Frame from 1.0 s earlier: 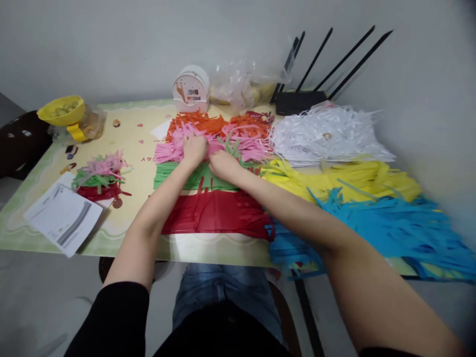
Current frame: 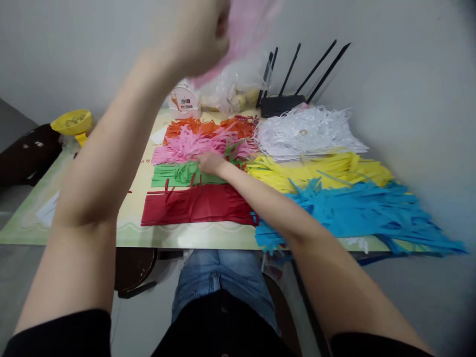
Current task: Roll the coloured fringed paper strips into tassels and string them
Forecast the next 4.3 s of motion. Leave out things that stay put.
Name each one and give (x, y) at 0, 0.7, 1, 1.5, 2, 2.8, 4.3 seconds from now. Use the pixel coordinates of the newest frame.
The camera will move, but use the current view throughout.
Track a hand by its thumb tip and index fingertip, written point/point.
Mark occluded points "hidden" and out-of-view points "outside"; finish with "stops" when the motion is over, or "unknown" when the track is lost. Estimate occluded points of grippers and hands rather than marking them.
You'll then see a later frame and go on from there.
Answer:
pink fringed paper sheet: (242, 30) (216, 149) (232, 153) (225, 160) (222, 167) (220, 159) (220, 160)
left hand: (207, 63)/(210, 68) (190, 159)/(190, 144) (212, 155)/(210, 158) (191, 162)/(200, 156) (202, 174)/(195, 167) (199, 161)/(188, 167) (197, 158)/(198, 166)
right hand: (201, 166)/(198, 163) (241, 143)/(242, 142) (240, 148)/(243, 145) (259, 155)/(244, 156) (271, 170)/(242, 167) (228, 165)/(246, 159) (256, 149)/(245, 161)

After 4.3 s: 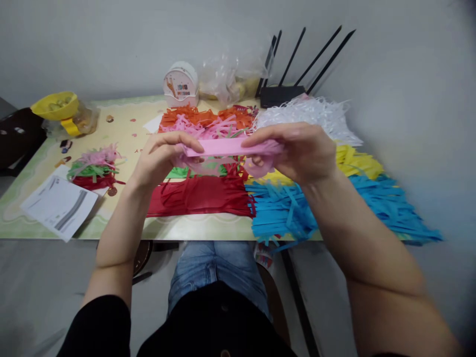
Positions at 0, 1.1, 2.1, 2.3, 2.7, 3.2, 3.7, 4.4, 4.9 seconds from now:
pink fringed paper sheet: (222, 147) (222, 147) (222, 148) (220, 151) (223, 158) (230, 162) (230, 168) (181, 148) (199, 158)
left hand: (197, 144)/(196, 154) (198, 145)/(197, 156) (203, 154)/(201, 150) (196, 156)/(197, 157) (216, 164)/(216, 161) (212, 149)/(207, 146) (208, 145)/(209, 142) (153, 110)/(161, 114) (196, 130)/(186, 138)
right hand: (262, 133)/(247, 149) (256, 141)/(247, 149) (240, 153)/(236, 145) (242, 156)/(235, 154) (238, 167)/(224, 172) (223, 154)/(221, 157) (210, 146)/(208, 149) (283, 146)/(280, 149) (278, 154)/(275, 156)

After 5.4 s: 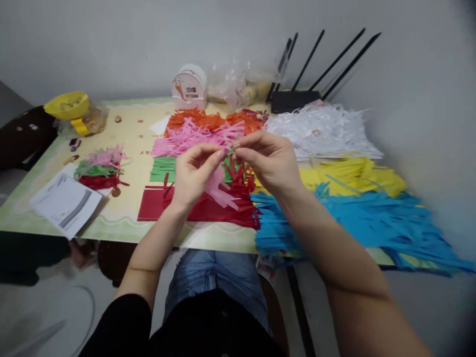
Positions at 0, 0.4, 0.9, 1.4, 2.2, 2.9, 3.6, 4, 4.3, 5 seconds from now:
pink fringed paper sheet: (216, 180) (204, 189) (203, 190) (202, 197) (110, 161) stops
left hand: (230, 152)/(224, 155) (211, 161)/(209, 163) (207, 169)/(199, 167) (208, 180)/(206, 178) (98, 147)/(95, 152) (137, 146)/(137, 144) (202, 134)/(200, 132) (208, 122)/(207, 119) (206, 104)/(208, 108) unknown
right hand: (233, 153)/(234, 149) (207, 163)/(209, 157) (199, 168)/(201, 163) (200, 180)/(201, 178) (208, 170)/(206, 168) (216, 125)/(213, 123) (217, 132)/(217, 131) (216, 118)/(216, 119) (208, 133)/(208, 127) (202, 136)/(204, 135)

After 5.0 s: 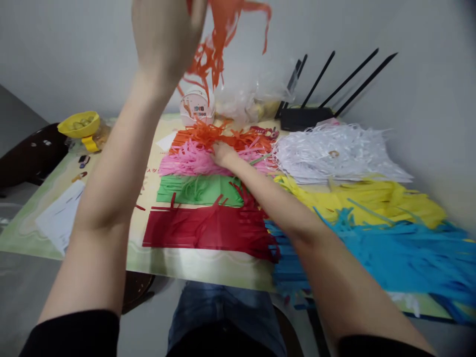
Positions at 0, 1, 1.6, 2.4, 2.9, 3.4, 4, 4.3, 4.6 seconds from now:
orange fringed paper sheet: hidden (242, 185) (240, 221) (238, 207) (236, 203) (236, 204) (241, 207) stops
right hand: (212, 156)/(213, 153) (262, 209)/(262, 193) (305, 219)/(274, 221) (263, 214)/(279, 212) (257, 210)/(278, 212) (275, 215)/(279, 205) (260, 220)/(261, 194) (266, 217)/(278, 209) (272, 217)/(268, 202)

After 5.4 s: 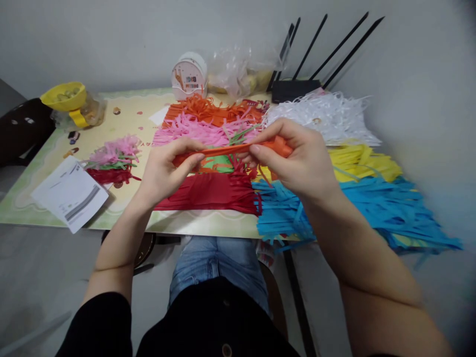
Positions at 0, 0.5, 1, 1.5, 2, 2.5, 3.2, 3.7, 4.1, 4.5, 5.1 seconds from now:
orange fringed paper sheet: (226, 150) (224, 153) (223, 167) (239, 170) (236, 162) (231, 132) (228, 154) (206, 166) (199, 174) stops
left hand: (209, 158)/(202, 155) (201, 156)/(199, 159) (213, 171)/(209, 164) (212, 155)/(213, 156) (215, 145)/(214, 142) (198, 113)/(196, 116) (229, 135)/(220, 137) (215, 151)/(212, 156) (207, 159)/(205, 162) (206, 160)/(200, 161) (210, 159)/(201, 163)
right hand: (242, 151)/(252, 149) (244, 156)/(245, 151) (241, 175)/(230, 181) (229, 159)/(220, 160) (220, 145)/(211, 146) (290, 126)/(288, 131) (252, 137)/(252, 136) (211, 154)/(212, 152) (207, 159)/(208, 158) (200, 156)/(204, 156) (201, 162)/(205, 157)

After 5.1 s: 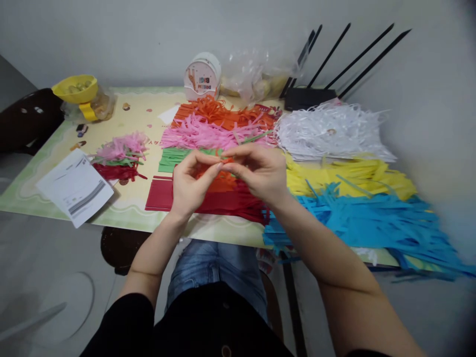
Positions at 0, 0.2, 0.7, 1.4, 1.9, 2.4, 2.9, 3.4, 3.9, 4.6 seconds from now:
orange fringed paper sheet: (222, 180) (221, 185) (218, 183) (116, 144) stops
orange fringed paper sheet: (226, 114) (226, 114) (226, 114) (226, 114) (226, 113) (223, 116) (227, 113) (231, 79) (229, 95) (225, 139)
left hand: (227, 165)/(215, 166) (228, 164)/(224, 167) (217, 165)/(210, 170) (135, 154)/(136, 155) (216, 124)/(224, 123) (218, 127)/(218, 129) (220, 110)/(220, 115) (230, 49)/(232, 51) unknown
right hand: (217, 166)/(220, 161) (222, 171)/(223, 167) (217, 149)/(217, 146) (243, 117)/(239, 120) (228, 126)/(230, 128) (230, 121)/(229, 124) (223, 125)/(221, 126) (215, 126)/(214, 123) (225, 122)/(222, 123) (259, 135)/(250, 132)

